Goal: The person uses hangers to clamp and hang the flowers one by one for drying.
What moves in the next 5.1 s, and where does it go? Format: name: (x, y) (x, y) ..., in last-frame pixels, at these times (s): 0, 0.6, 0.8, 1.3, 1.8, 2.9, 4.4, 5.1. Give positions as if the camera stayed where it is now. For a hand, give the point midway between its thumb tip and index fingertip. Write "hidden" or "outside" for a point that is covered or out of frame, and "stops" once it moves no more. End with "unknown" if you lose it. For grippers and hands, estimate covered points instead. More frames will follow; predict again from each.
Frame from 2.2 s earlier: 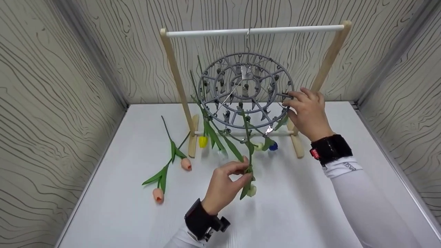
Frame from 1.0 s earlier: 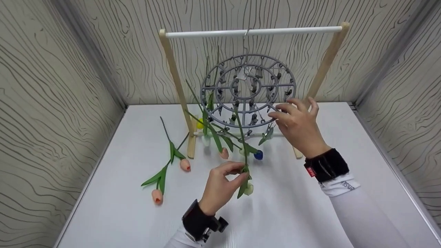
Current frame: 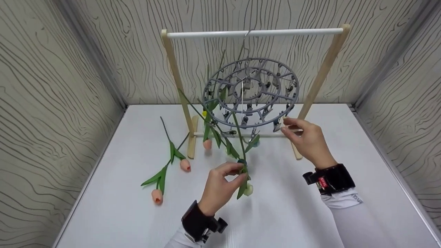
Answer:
cream white tulip: (245, 161) (241, 160) (238, 158) (238, 158) (235, 158) (237, 150) (246, 145) (248, 141)
left hand: (252, 177) (250, 175) (248, 174) (248, 173) (246, 172) (247, 163) stops
right hand: (288, 130) (272, 136) (273, 136) (266, 138) (261, 146) (257, 149) (259, 150) (261, 145)

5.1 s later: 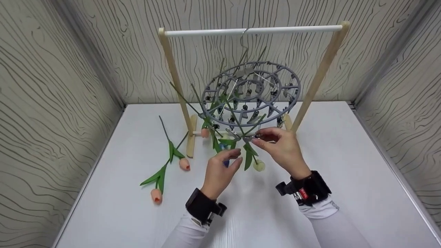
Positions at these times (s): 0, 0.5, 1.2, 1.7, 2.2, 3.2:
cream white tulip: (245, 140) (236, 140) (235, 140) (233, 137) stops
left hand: (247, 160) (238, 160) (209, 160) (182, 154) (166, 145) (173, 151)
right hand: (260, 143) (253, 144) (252, 141) (259, 153) (268, 169) (275, 180)

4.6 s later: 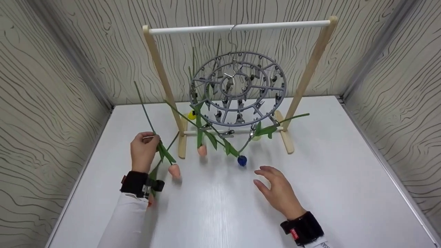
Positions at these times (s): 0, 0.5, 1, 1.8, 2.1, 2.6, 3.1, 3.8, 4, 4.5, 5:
peach pink tulip: (157, 139) (168, 145) (185, 158) (224, 171) (228, 171) (222, 169) (219, 169) (217, 170) (217, 170) (214, 170) (213, 172)
left hand: (162, 141) (174, 150) (192, 164) (229, 179) (233, 181) (230, 182) (228, 182) (226, 183) (226, 184) stops
right hand: (260, 183) (258, 184) (236, 188) (231, 189) (230, 192) (243, 179) (267, 135) (257, 131) (256, 132) (250, 134) (236, 139)

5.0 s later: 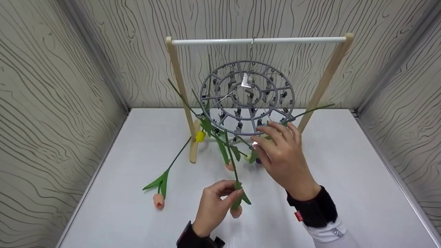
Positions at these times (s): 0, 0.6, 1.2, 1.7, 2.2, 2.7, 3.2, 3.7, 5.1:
round gray clip hanger: (247, 96) (250, 96) (250, 96) (249, 96) (249, 99) (253, 98) (254, 99) stops
peach pink tulip: (237, 181) (237, 181) (239, 181) (240, 182) (240, 183) (243, 186) (245, 188) (248, 184) (235, 152)
left hand: (248, 194) (249, 194) (250, 194) (251, 194) (251, 196) (254, 199) (256, 201) (259, 196) (245, 164)
right hand: (261, 148) (309, 126) (306, 103) (295, 97) (294, 103) (302, 115) (294, 127) (279, 139) (255, 151)

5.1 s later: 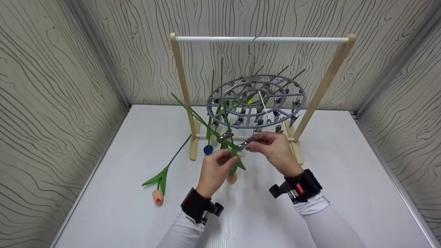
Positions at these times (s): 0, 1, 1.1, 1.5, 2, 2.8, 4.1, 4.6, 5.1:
peach pink tulip: (234, 149) (234, 143) (235, 143) (235, 143) (231, 142) (221, 138) (235, 142) stops
left hand: (243, 161) (244, 160) (245, 160) (245, 159) (241, 159) (231, 152) (193, 156) (170, 163) (171, 173)
right hand: (254, 148) (254, 144) (254, 145) (254, 144) (248, 145) (255, 166) (279, 189) stops

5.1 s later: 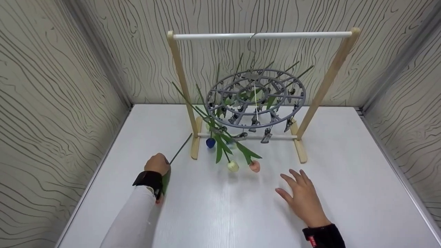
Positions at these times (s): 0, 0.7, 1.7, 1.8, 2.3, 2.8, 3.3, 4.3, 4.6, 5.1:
peach pink tulip: (169, 165) (163, 160) (223, 183) (226, 185) (235, 189) (235, 184) (236, 178) (242, 156) (244, 151) (248, 148)
left hand: (173, 172) (169, 164) (229, 187) (233, 189) (242, 194) (242, 190) (243, 183) (250, 162) (251, 156) (251, 154)
right hand: (284, 188) (289, 183) (311, 134) (312, 125) (301, 105) (295, 110) (292, 122) (274, 141) (271, 145) (269, 147)

